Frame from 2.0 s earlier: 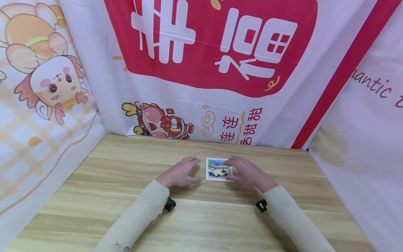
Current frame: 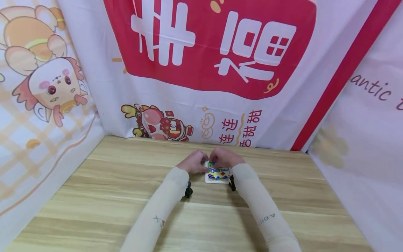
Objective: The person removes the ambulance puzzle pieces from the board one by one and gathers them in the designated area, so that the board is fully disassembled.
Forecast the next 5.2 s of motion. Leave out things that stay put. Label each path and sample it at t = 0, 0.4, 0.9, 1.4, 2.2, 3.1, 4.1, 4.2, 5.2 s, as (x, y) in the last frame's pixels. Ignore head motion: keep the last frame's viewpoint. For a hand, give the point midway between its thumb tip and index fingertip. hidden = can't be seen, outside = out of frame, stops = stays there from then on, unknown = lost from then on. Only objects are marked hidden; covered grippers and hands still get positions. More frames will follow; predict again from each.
green tree puzzle piece: (211, 165) (211, 165) (211, 165) (211, 164) (220, 157) (244, 169) (244, 170) (244, 170) hidden
right hand: (209, 166) (209, 165) (211, 165) (209, 164) (219, 155) (242, 165) (238, 164) (236, 163) (215, 166)

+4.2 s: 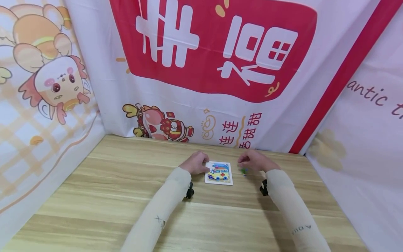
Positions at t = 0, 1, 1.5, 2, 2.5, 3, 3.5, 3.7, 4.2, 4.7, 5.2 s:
right hand: (236, 164) (215, 167) (215, 167) (215, 167) (216, 167) (217, 166) (218, 166) (218, 166) (217, 165) (217, 162) (222, 159)

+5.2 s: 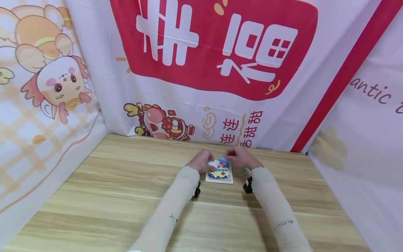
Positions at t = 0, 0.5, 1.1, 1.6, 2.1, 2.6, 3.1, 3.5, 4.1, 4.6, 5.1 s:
blue puzzle piece with red siren: (223, 160) (246, 165) (258, 170) stops
right hand: (222, 158) (245, 163) (257, 167) (257, 168) (257, 168) (250, 165) (227, 165) (224, 167) stops

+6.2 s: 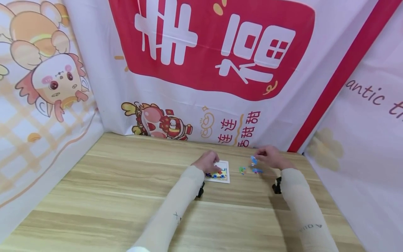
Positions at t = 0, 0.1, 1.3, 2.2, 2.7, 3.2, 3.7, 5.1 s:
blue corner puzzle piece: (254, 160) (263, 163) (271, 172) stops
ambulance windshield puzzle piece: hidden hidden hidden (209, 170) (208, 168) (209, 168) (209, 167) (232, 167)
left hand: (217, 166) (216, 166) (216, 166) (206, 161) (203, 168) stops
right hand: (252, 157) (260, 159) (267, 169) (226, 165) (208, 169) (208, 169) (208, 169) (230, 164)

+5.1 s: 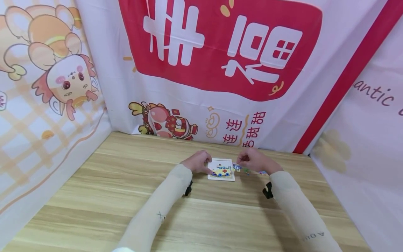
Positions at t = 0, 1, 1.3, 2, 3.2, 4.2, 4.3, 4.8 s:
ambulance windshield puzzle piece: (237, 167) (251, 183) stops
right hand: (235, 164) (249, 179) (249, 179) (234, 171) (220, 166) stops

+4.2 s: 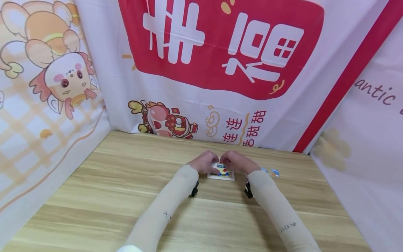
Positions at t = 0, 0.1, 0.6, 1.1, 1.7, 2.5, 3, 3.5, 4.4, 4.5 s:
yellow puzzle piece with blue window: (221, 167) (221, 167) (223, 166) (238, 167) (267, 179) (267, 184) (267, 185) hidden hidden hidden
right hand: (220, 164) (220, 164) (221, 163) (239, 162) (266, 173) (265, 180) (257, 173) (231, 168) (227, 168) (228, 167)

